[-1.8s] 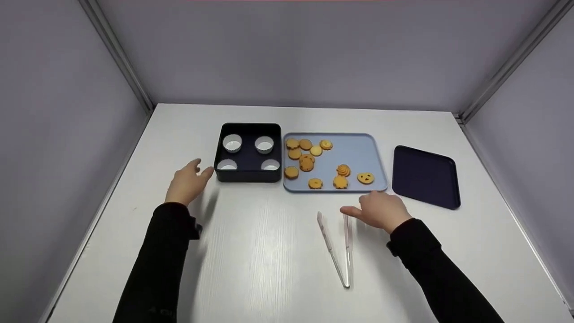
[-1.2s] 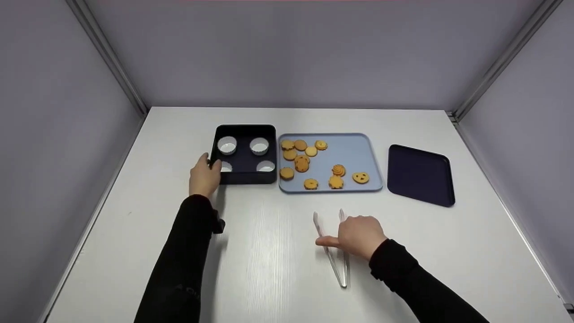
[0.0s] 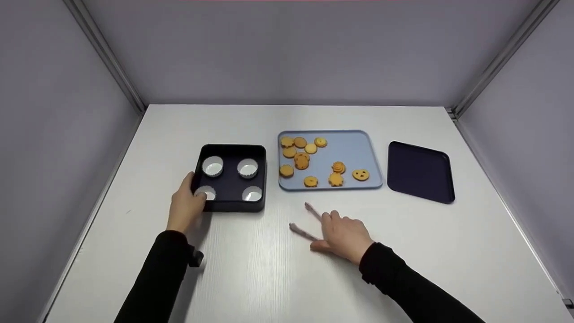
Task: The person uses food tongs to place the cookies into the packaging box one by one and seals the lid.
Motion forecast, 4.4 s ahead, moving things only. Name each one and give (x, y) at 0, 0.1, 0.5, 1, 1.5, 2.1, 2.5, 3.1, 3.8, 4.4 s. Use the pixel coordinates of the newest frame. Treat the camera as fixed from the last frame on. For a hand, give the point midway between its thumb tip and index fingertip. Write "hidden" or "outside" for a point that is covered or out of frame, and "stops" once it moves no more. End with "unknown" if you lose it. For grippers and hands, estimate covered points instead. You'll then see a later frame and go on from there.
dark square packaging box with paper liners: (229, 178) (228, 181) (229, 197) (248, 218) (281, 233) (303, 235) (309, 233) stops
pale pink food tongs: (326, 235) (325, 235) (328, 231) (356, 183) (388, 185) (385, 186) (383, 186) (381, 183) (361, 207) (351, 214)
chocolate chip cookie: (361, 175) (361, 175) (361, 175) (361, 175) (361, 175) (361, 175) (360, 175) (357, 170) (326, 207) (322, 218)
left hand: (193, 182) (192, 186) (192, 204) (209, 228) (244, 242) (264, 241) (267, 235) stops
right hand: (320, 239) (319, 237) (323, 230) (351, 182) (382, 187) (378, 188) (375, 187) (376, 185) (357, 213) (349, 219)

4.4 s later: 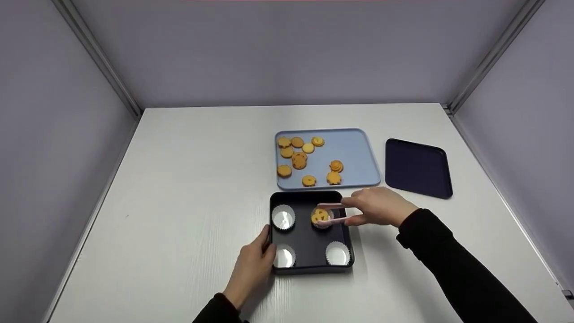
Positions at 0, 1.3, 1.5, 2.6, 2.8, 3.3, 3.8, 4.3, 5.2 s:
pale pink food tongs: (350, 212) (362, 181) (360, 183) (356, 184) (358, 184) (343, 183) (320, 205) (313, 212) (312, 214)
golden flower-shaped cookie: (335, 179) (335, 179) (335, 179) (336, 175) (335, 173) (311, 174) (286, 205) (284, 214) (283, 218)
right hand: (347, 217) (358, 184) (356, 187) (354, 188) (354, 186) (333, 184) (310, 207) (307, 215) (305, 216)

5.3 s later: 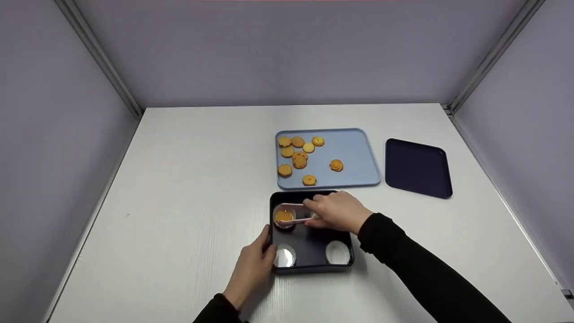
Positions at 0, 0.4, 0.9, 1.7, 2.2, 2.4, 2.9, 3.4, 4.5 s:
pale pink food tongs: (312, 213) (323, 200) (351, 177) (361, 178) (358, 177) (358, 177) (368, 177) (348, 181) (355, 182)
golden swirl cookie: (336, 165) (336, 165) (336, 165) (336, 165) (335, 166) (335, 166) (319, 173) stops
right hand: (305, 214) (312, 202) (342, 177) (355, 180) (354, 179) (354, 179) (359, 176) (340, 183) (344, 183)

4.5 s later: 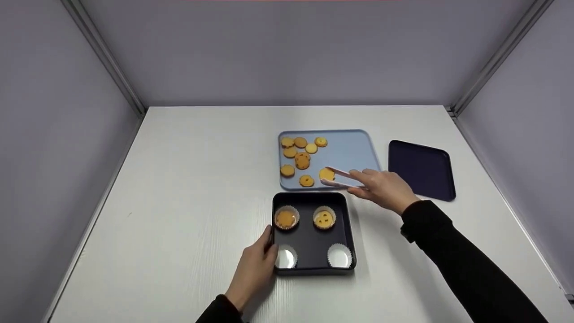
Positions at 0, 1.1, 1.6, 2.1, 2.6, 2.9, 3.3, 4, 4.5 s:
pale pink food tongs: (359, 183) (372, 242) (366, 244) (357, 245) (361, 229) (353, 194) (341, 182) (329, 181) (328, 182)
golden swirl cookie: (326, 175) (339, 250) (336, 252) stops
right hand: (348, 185) (368, 248) (362, 249) (358, 248) (354, 233) (344, 197) (332, 185) (323, 185) (324, 187)

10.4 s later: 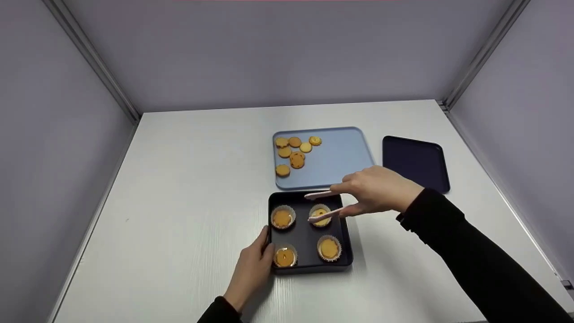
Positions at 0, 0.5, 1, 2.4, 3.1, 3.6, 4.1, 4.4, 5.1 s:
pale pink food tongs: (344, 200) (354, 181) (362, 168) (383, 176) (381, 193) (380, 209) (382, 215) stops
right hand: (336, 207) (346, 184) (354, 170) (380, 178) (378, 195) (376, 208) (376, 212) (376, 212) (377, 204)

